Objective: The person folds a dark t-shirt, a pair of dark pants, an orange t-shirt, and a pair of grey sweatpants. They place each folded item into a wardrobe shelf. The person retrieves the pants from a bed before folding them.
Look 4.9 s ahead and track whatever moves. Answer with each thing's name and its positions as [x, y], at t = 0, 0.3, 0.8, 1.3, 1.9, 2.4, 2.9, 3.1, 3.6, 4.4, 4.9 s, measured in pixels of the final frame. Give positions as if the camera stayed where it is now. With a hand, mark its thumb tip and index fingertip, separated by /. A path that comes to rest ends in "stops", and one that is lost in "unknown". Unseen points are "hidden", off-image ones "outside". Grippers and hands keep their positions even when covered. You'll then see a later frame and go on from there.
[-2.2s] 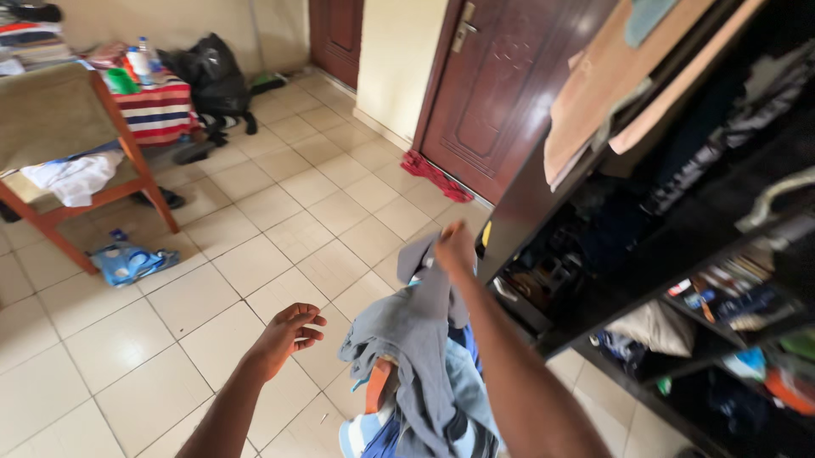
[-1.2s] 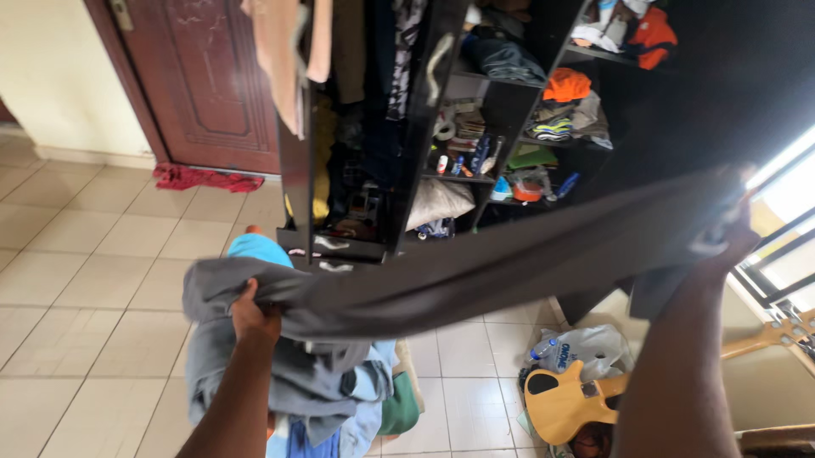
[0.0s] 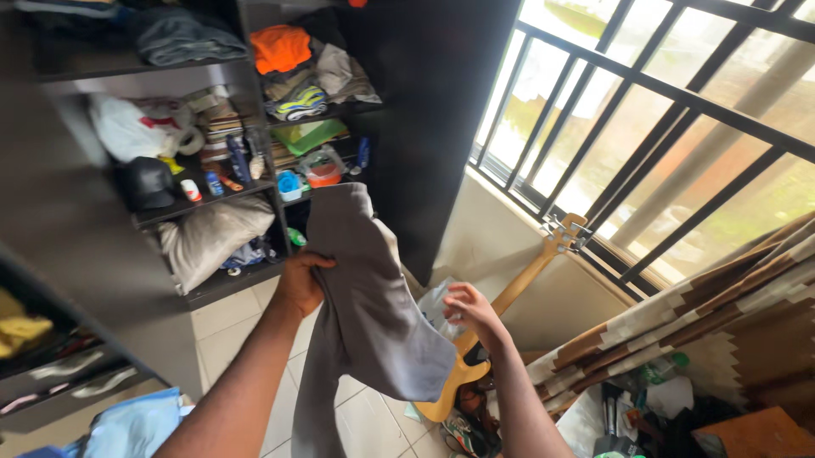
dark grey pants with white side stripes: [363, 305] [367, 280] [335, 213] [354, 210] [325, 196] [299, 189] [298, 184] [294, 191] [281, 178] [302, 190] [310, 188]
left hand: [328, 260]/[338, 237] [329, 226]/[347, 208] [302, 183]/[297, 159] [313, 188]/[302, 186] [245, 178]/[225, 167] [226, 148]/[218, 143] [230, 127]/[234, 134] [266, 131]/[266, 132] [267, 133]/[274, 135] [290, 163]/[293, 160] [258, 136]/[272, 155]
right hand: [448, 298]/[449, 289] [401, 234]/[403, 222] [361, 216]/[360, 189] [360, 151]/[361, 136] [369, 143]/[366, 137] [362, 123]/[364, 120] [361, 119]/[364, 121] [317, 126]/[322, 121] [291, 139]/[289, 114] [350, 148]/[347, 135] [336, 165]/[331, 162]

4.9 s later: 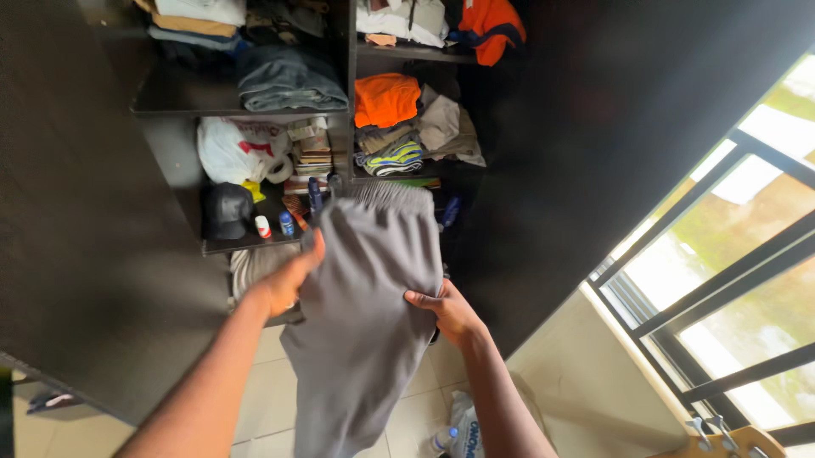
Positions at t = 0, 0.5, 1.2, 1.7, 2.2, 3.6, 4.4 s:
dark grey pants with white side stripes: [367, 312] [372, 347] [357, 356] [363, 354] [378, 328] [340, 343] [354, 363]
left hand: [321, 239]/[337, 250] [324, 281]/[311, 275] [319, 303]/[331, 300] [369, 276]/[366, 298] [378, 291]/[379, 273] [331, 292]/[329, 297] [317, 299]/[311, 303]
right hand: [405, 294]/[403, 279] [422, 295]/[417, 298] [408, 332]/[415, 321] [372, 323]/[377, 313] [422, 307]/[421, 309] [430, 307]/[426, 307] [377, 339]/[365, 322]

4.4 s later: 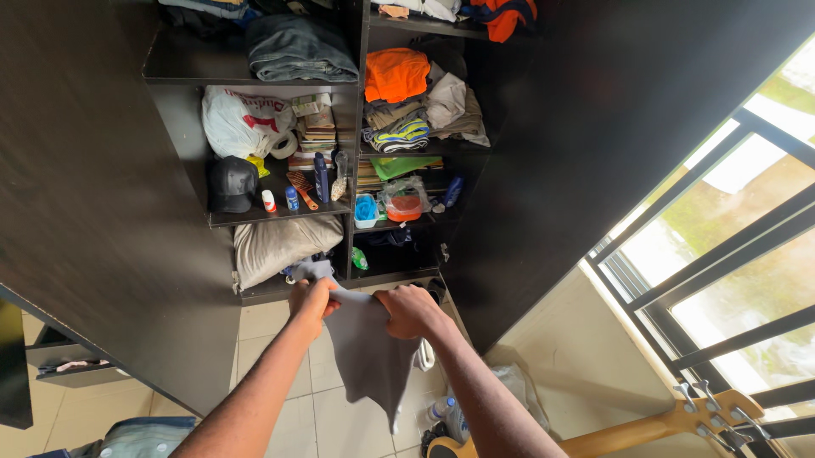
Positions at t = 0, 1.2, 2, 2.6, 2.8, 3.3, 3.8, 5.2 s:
dark grey pants with white side stripes: [372, 346] [353, 251] [398, 289] [366, 265] [376, 292] [317, 327] [352, 351] [341, 288]
left hand: [332, 284]/[325, 287] [334, 343]/[337, 304] [349, 364]/[366, 351] [299, 270]/[347, 264] [323, 281]/[349, 282] [328, 305]/[342, 304] [326, 299]/[332, 314] [282, 269]/[306, 269]
right hand: [395, 322]/[382, 306] [384, 258]/[384, 237] [406, 267]/[407, 251] [400, 268]/[392, 247] [417, 279]/[417, 272] [369, 347]/[358, 293] [394, 326]/[372, 311] [384, 284]/[386, 268]

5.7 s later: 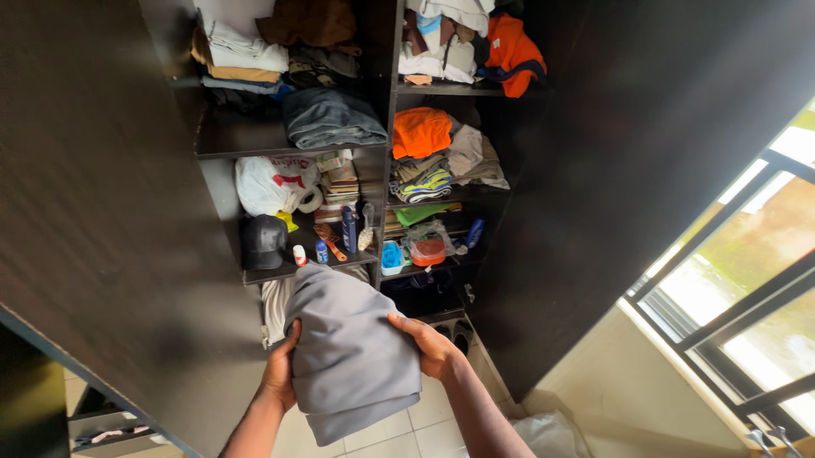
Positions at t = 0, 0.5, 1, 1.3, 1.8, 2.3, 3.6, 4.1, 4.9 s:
dark grey pants with white side stripes: [352, 354] [341, 320] [329, 239] [318, 184] [287, 66] [315, 116] [325, 108] stops
left hand: [297, 321]/[319, 324] [292, 310]/[310, 318] [289, 241]/[285, 245] [283, 184]/[275, 185] [261, 58]/[277, 59] [322, 135]/[323, 141] [295, 280]/[302, 281] [223, 392]/[232, 386] outside
right hand: [391, 315]/[379, 318] [380, 298]/[378, 277] [364, 239]/[357, 215] [366, 186]/[356, 173] [382, 115]/[380, 112] [364, 176]/[361, 176] [341, 252]/[334, 258] [262, 355]/[259, 364] outside

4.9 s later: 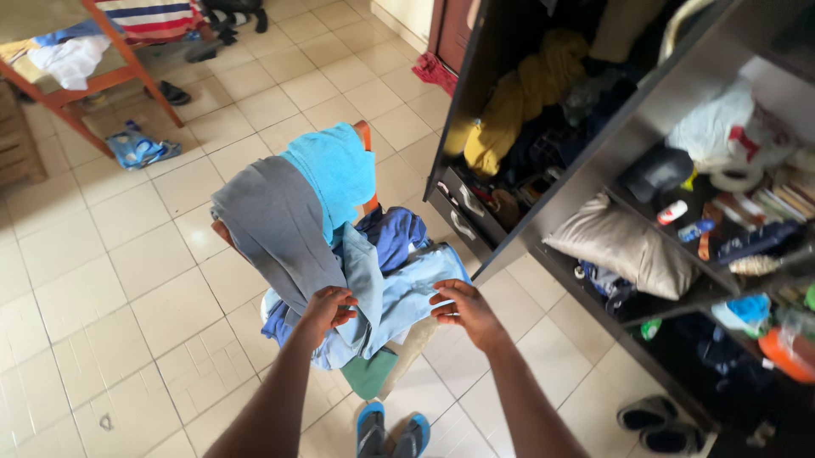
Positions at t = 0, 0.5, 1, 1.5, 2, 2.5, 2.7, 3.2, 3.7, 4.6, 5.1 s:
grey sweatpants with cream drawstring: [278, 229] [278, 229] [292, 240] [293, 230] [255, 195] [378, 309] [447, 377] outside outside [776, 440] [784, 439]
left hand: [345, 290]/[351, 292] [292, 293]/[301, 292] [220, 269]/[233, 267] [193, 268]/[205, 268] [240, 218]/[215, 184] [420, 184]/[422, 179] [570, 332]/[557, 309] outside [632, 414]/[647, 381] [744, 327]/[766, 298] [764, 316]/[753, 293]
right hand: [444, 288]/[435, 287] [385, 269]/[379, 270] [303, 202]/[312, 193] [312, 187]/[315, 183] [356, 157]/[355, 155] [541, 334]/[546, 330] [549, 384]/[593, 344] outside outside outside outside

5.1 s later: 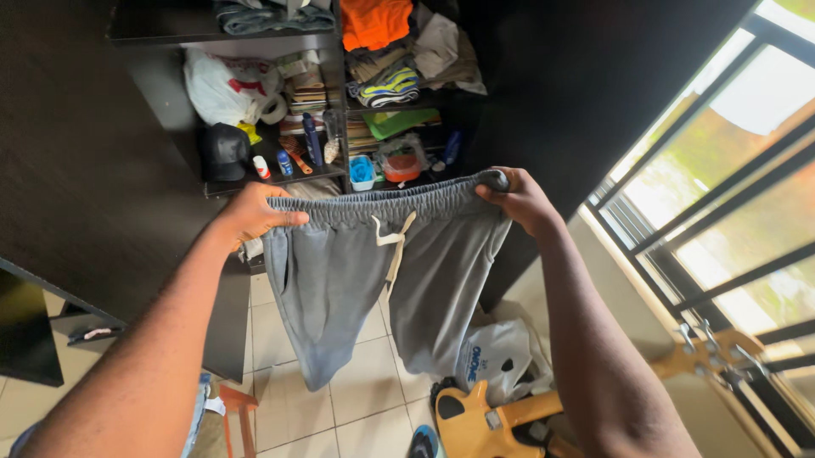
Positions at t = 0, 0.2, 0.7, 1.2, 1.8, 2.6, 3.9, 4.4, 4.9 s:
grey sweatpants with cream drawstring: [382, 274] [391, 270] [404, 255] [383, 228] [339, 212] [340, 209] [364, 241] [372, 265] [377, 217]
left hand: [306, 221]/[296, 210] [300, 234]/[303, 220] [302, 200]/[303, 193] [364, 134]/[361, 141] [301, 194]/[279, 173] [307, 177]/[310, 180] [321, 178]/[302, 185] [351, 202]/[336, 185] [399, 198]/[400, 171]
right hand: [473, 189]/[476, 185] [487, 181]/[482, 178] [492, 147]/[485, 148] [369, 165]/[375, 140] [367, 138]/[364, 107] [394, 199]/[398, 190] [389, 206]/[395, 191] [420, 207]/[416, 208] [400, 199]/[364, 207]

